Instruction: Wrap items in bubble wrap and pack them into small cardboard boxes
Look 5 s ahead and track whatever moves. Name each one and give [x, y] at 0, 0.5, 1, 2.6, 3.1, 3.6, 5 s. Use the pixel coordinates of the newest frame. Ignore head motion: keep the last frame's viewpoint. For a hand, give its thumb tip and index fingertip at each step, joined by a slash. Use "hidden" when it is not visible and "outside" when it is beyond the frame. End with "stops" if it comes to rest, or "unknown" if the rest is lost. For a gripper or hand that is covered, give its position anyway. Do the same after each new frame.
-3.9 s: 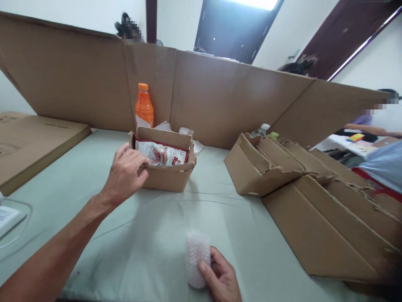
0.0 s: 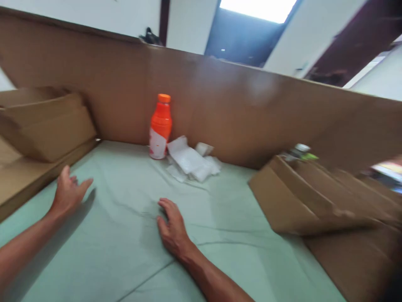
small cardboard box with red and white packets: [298, 201] [298, 201] [296, 209] [143, 194] [149, 195] [154, 203] [154, 203]
bubble wrap piece: hidden hidden hidden [198, 162] [240, 229] outside outside
left hand: [95, 177]/[70, 166] [180, 287]/[188, 261] outside [135, 221]/[123, 212] [135, 219]/[121, 206] outside/[191, 294] outside/[190, 291]
right hand: [160, 221]/[157, 204] [204, 206]/[202, 191] [317, 216]/[310, 217] [198, 184]/[190, 183] [253, 254]/[236, 253] outside outside

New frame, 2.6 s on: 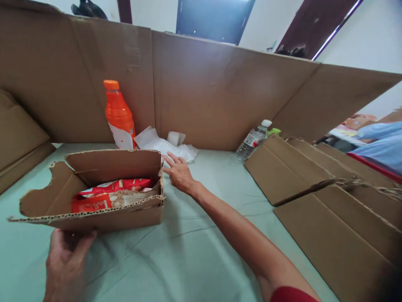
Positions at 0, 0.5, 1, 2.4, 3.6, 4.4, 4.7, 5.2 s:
small cardboard box with red and white packets: [104, 195] [111, 194] [103, 202] [103, 202] [107, 204] [110, 197] [113, 195] [178, 218]
bubble wrap piece: [166, 151] [201, 210] [190, 288] outside [102, 186] hidden hidden [180, 230]
left hand: [93, 225]/[80, 218] [92, 223]/[77, 212] outside/[149, 286] outside/[153, 281] [54, 251]/[43, 240] [58, 233]/[10, 215] [81, 224]/[61, 204] [139, 294]/[106, 223]
right hand: [170, 173]/[162, 173] [212, 232]/[196, 234] outside outside [109, 178]/[99, 176] [178, 180]/[178, 172] [151, 221]/[153, 200] [200, 240]/[202, 219]

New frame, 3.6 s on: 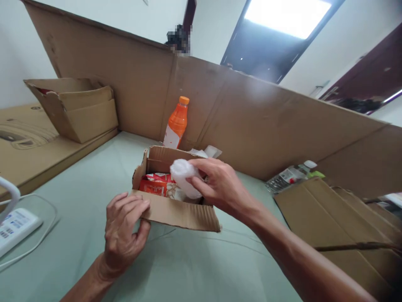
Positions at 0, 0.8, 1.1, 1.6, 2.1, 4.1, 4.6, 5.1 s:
small cardboard box with red and white packets: [173, 191] [176, 187] [171, 186] [221, 224] [189, 197] hidden hidden hidden
small cardboard box with two red packets: [358, 275] [358, 275] [358, 275] [358, 275] [358, 275] [358, 275] outside [210, 293]
bubble wrap piece: [186, 178] hidden hidden [220, 235] hidden hidden hidden hidden
left hand: [141, 212]/[151, 201] [138, 200]/[119, 177] [147, 199]/[136, 179] [183, 271]/[166, 206] [160, 230]/[141, 181] unknown
right hand: [193, 174]/[184, 170] [234, 192]/[231, 186] [197, 218]/[197, 201] [236, 250]/[234, 234] [206, 215]/[209, 197] [283, 286]/[276, 266] outside outside

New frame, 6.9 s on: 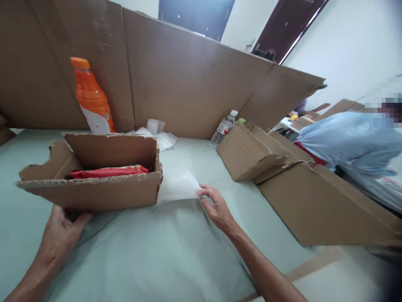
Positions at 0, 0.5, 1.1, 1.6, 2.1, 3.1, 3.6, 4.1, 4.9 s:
small cardboard box with two red packets: [100, 176] [101, 193] [101, 193] [101, 193] [101, 193] [101, 193] [101, 193] [101, 193] [112, 182]
bubble wrap piece: [179, 186] [187, 241] [198, 260] [195, 260] [193, 268] [187, 272] [182, 274] outside [175, 295]
left hand: [92, 209]/[76, 209] [94, 262]/[69, 235] [166, 301]/outside [179, 258]/[189, 233] [168, 290]/[179, 267] [165, 294]/[178, 268] [164, 277]/[161, 245] outside/[155, 250] [74, 204]/[87, 200]
right hand: [202, 198]/[196, 196] [213, 233]/[203, 218] [210, 247]/[200, 233] outside/[197, 300] outside/[196, 296] [196, 301]/[189, 288] [194, 297]/[188, 280] outside/[187, 267] [183, 287]/[178, 280]

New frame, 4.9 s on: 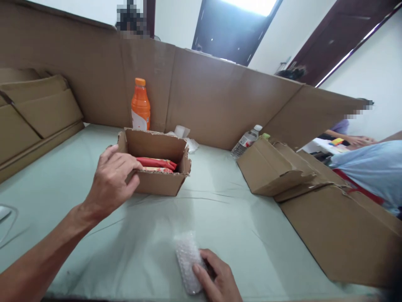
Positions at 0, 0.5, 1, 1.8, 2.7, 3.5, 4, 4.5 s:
small cardboard box with two red packets: [155, 165] [149, 195] [150, 198] [152, 190] [184, 190] [79, 125] [76, 119] [73, 124]
bubble wrap piece: [190, 264] [248, 197] [143, 175] [153, 176] [177, 177] [73, 116] [66, 107] hidden
left hand: [135, 172]/[143, 171] [99, 215]/[110, 213] [98, 219]/[108, 219] [93, 212]/[78, 188] [148, 225]/[138, 179] [87, 147]/[43, 135] [86, 148]/[63, 141] [108, 174]/[107, 169]
right hand: [196, 263]/[191, 258] [242, 212]/[245, 201] [153, 182]/[155, 185] [207, 199]/[205, 188] [198, 210]/[202, 199] [135, 186]/[130, 175] [134, 185]/[128, 178] [125, 191]/[123, 186]

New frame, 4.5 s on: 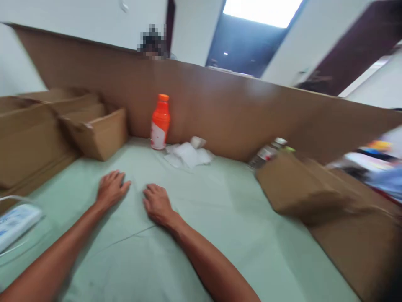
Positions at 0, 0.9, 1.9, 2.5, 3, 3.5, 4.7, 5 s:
small cardboard box with white carton: [295, 186] [298, 191] [229, 230] [202, 192] [228, 198] [228, 202] [229, 197] hidden
bubble wrap piece: [187, 154] [187, 154] [187, 154] [187, 154] [187, 154] [190, 155] [153, 186] [153, 186]
left hand: [128, 183]/[127, 178] outside/[227, 279] [181, 257]/[175, 224] [167, 221]/[160, 200] [170, 196]/[180, 186] [184, 151]/[185, 148] [196, 205]/[193, 179] [187, 199]/[189, 177]
right hand: [143, 201]/[141, 196] [310, 188]/[308, 188] [263, 251]/[246, 237] [233, 207]/[221, 200] [246, 212]/[242, 206] [243, 213]/[244, 204] [252, 209]/[238, 207] unknown

